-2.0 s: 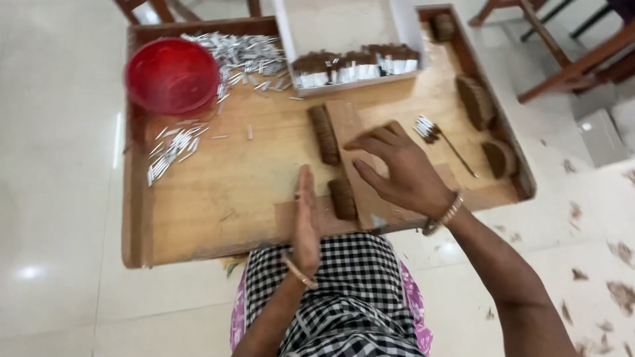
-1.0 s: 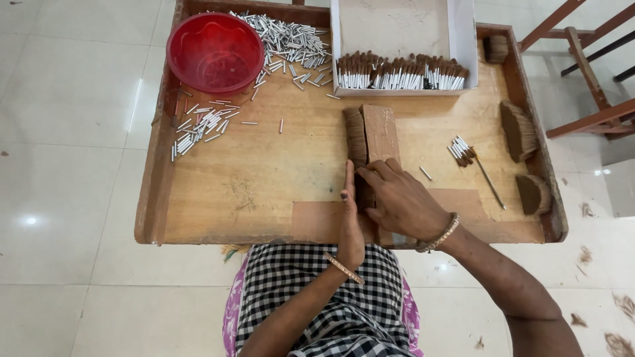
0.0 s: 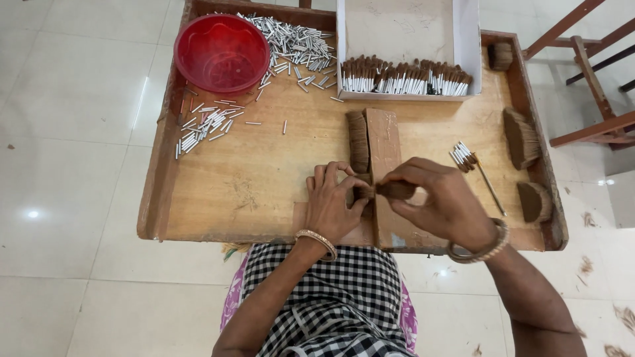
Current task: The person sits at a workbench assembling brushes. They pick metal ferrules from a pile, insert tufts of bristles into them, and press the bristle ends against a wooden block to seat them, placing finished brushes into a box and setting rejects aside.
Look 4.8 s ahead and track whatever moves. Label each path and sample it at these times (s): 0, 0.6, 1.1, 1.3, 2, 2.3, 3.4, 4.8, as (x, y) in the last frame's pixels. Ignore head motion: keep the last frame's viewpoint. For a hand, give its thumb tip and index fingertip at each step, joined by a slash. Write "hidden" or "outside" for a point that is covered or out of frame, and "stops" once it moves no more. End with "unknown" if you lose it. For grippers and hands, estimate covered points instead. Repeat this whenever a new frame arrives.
red plastic bowl: (221, 55) (221, 55) (221, 55) (221, 55) (221, 55) (221, 55) (221, 55) (219, 25)
pile of metal ferrules: (206, 126) (206, 126) (206, 126) (206, 126) (206, 126) (206, 126) (210, 136) (244, 112)
small brown bristle bundle: (396, 189) (370, 238) (365, 217) stops
left hand: (363, 204)/(363, 188) (352, 200)/(348, 165) (335, 187)/(340, 158) (328, 162)/(334, 138) (332, 114)/(339, 102) (330, 114)/(336, 100) (258, 155)/(200, 122) (273, 101)/(264, 78)
right hand: (393, 201)/(386, 182) (373, 250)/(368, 234) (386, 202)/(383, 182) (367, 184)/(364, 168) (358, 140)/(354, 125) (364, 118)/(360, 108) (266, 115)/(253, 73) (247, 57)/(245, 40)

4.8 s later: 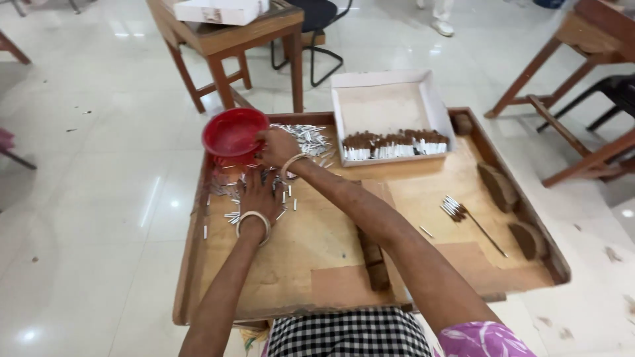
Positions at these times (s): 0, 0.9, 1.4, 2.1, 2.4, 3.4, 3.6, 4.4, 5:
red plastic bowl: (236, 134) (237, 163) stops
pile of metal ferrules: (256, 198) (281, 247) stops
small brown bristle bundle: (378, 277) (378, 277) (374, 292) (377, 293) (377, 293) (383, 292) (380, 291) stops
flat taped wooden block: (382, 203) (382, 203) (382, 203) (382, 203) (382, 203) (395, 248) stops
left hand: (280, 186)/(272, 169) (316, 256)/(311, 229) (366, 298)/(356, 265) (362, 291)/(348, 266) (364, 294)/(359, 264) (358, 280)/(361, 251) (358, 277)/(361, 249) (368, 308)/(369, 287) (356, 290)/(358, 272)
right hand: (257, 154)/(255, 142) (426, 247)/(418, 235) (376, 283)/(375, 274) (391, 305)/(389, 292) (381, 313)/(383, 299) (410, 296)/(415, 264) (403, 297)/(408, 263) (379, 299)/(380, 293) (455, 237)/(460, 212)

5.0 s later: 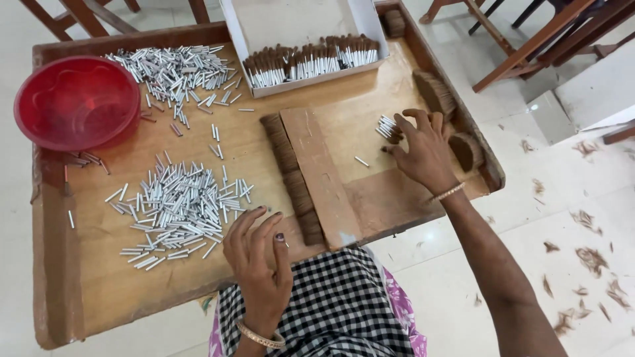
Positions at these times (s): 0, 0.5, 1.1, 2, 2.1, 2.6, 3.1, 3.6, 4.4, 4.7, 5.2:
small bunch of brush heads: (389, 129) (360, 91) (363, 98) stops
silver metal ferrule: (287, 243) (287, 243) (287, 243) (287, 243) (287, 243) (287, 243) (287, 243) (303, 247) (318, 266) stops
tuft of brown bristles: hidden hidden hidden (310, 238) (314, 246) (324, 262) (324, 278) (324, 261) (322, 273) (317, 271) hidden
left hand: (279, 238)/(277, 217) (270, 233)/(270, 218) (269, 242)/(271, 201) (305, 244)/(301, 234) (308, 245)/(302, 230) (316, 266)/(315, 260) (317, 281)/(313, 277) (285, 257)/(288, 252) (307, 270)/(304, 271) stops
right hand: (393, 149)/(397, 119) (375, 93)/(361, 90) (310, 250)/(308, 235) (317, 244)/(317, 237) (324, 250)/(324, 243) (337, 258)/(325, 252) (332, 273)/(325, 271) (338, 261)/(326, 258) (342, 270)/(329, 264) (332, 271)/(319, 265) (329, 270)/(319, 258)

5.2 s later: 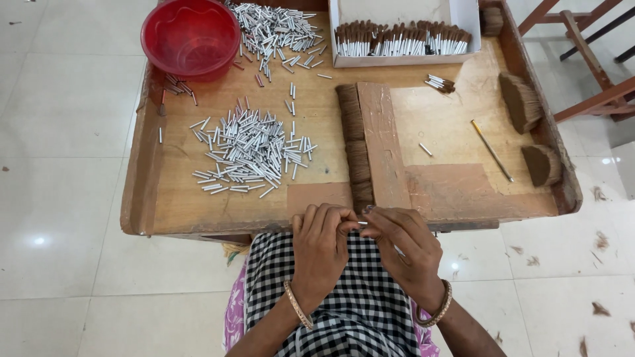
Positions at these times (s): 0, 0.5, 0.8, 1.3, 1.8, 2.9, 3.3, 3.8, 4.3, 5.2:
silver metal ferrule: (362, 223) (362, 225) (364, 237) (385, 193) (404, 153) stops
tuft of brown bristles: hidden hidden hidden hidden (359, 196) (357, 222) (342, 225) (344, 224) (346, 229) hidden
left hand: (350, 221)/(348, 219) (350, 226)/(354, 221) (351, 235)/(355, 234) (354, 233)/(335, 196) (354, 208)/(353, 188) (354, 226)/(352, 222) (272, 197)/(265, 188) (336, 227)/(330, 228) stops
right hand: (373, 224)/(369, 207) (377, 227)/(374, 219) (381, 234)/(374, 232) (387, 211)/(393, 200) (364, 203)/(367, 199) (377, 219)/(365, 213) (358, 219)/(345, 214) (353, 225)/(352, 222) stops

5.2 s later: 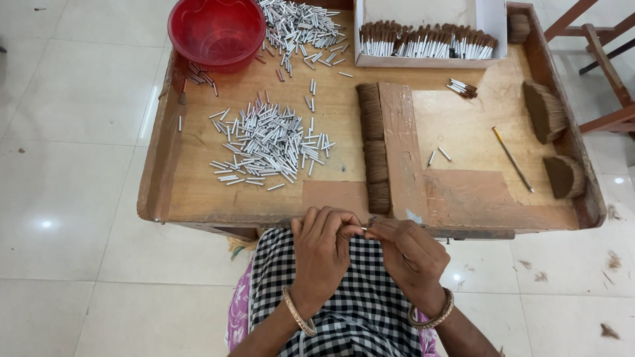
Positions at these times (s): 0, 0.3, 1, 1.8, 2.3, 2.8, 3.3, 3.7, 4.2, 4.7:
silver metal ferrule: (363, 229) (370, 233) (424, 169) stops
silver metal ferrule: (276, 186) (276, 186) (276, 186) (276, 186) (276, 186) (276, 189) (354, 232) (362, 231) (359, 227) (363, 230)
tuft of brown bristles: hidden hidden (375, 207) (389, 218) (374, 229) (356, 229) (367, 230) (369, 231) hidden hidden
left hand: (356, 225)/(352, 228) (361, 227)/(358, 231) (370, 230)/(360, 194) (383, 217)/(382, 212) (366, 230)/(368, 227) (280, 191)/(275, 185) (358, 230)/(355, 230) (353, 225)/(353, 227) (349, 223)/(348, 224) (353, 232)/(356, 229)
right hand: (381, 229)/(376, 223) (389, 231)/(384, 226) (381, 210)/(382, 207) (392, 222)/(399, 220) (397, 225)/(387, 220) (375, 220)/(362, 219) (376, 230)/(375, 228) (386, 232)/(379, 222) (376, 233)/(366, 221) (372, 238)/(369, 233)

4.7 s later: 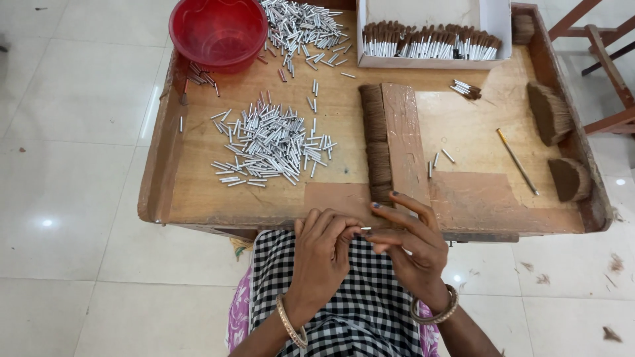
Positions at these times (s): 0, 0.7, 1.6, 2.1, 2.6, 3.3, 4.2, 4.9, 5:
silver metal ferrule: (365, 228) (377, 242) (469, 151) stops
silver metal ferrule: hidden hidden hidden hidden hidden (326, 184) (371, 227) (348, 224) (338, 221)
tuft of brown bristles: hidden hidden (381, 198) (389, 214) (387, 224) (377, 219) (378, 228) hidden hidden
left hand: (354, 230)/(357, 227) (363, 241)/(369, 242) (374, 211)/(376, 190) (381, 212)/(383, 204) (377, 221)/(383, 221) (313, 185)/(311, 179) (365, 223)/(362, 222) (342, 228)/(348, 216) (331, 228)/(337, 214)
right hand: (374, 236)/(371, 232) (397, 245)/(389, 243) (385, 206)/(387, 201) (392, 216)/(399, 218) (410, 218)/(400, 214) (392, 213)/(383, 211) (395, 229)/(385, 219) (368, 218)/(357, 219) (357, 218)/(344, 218)

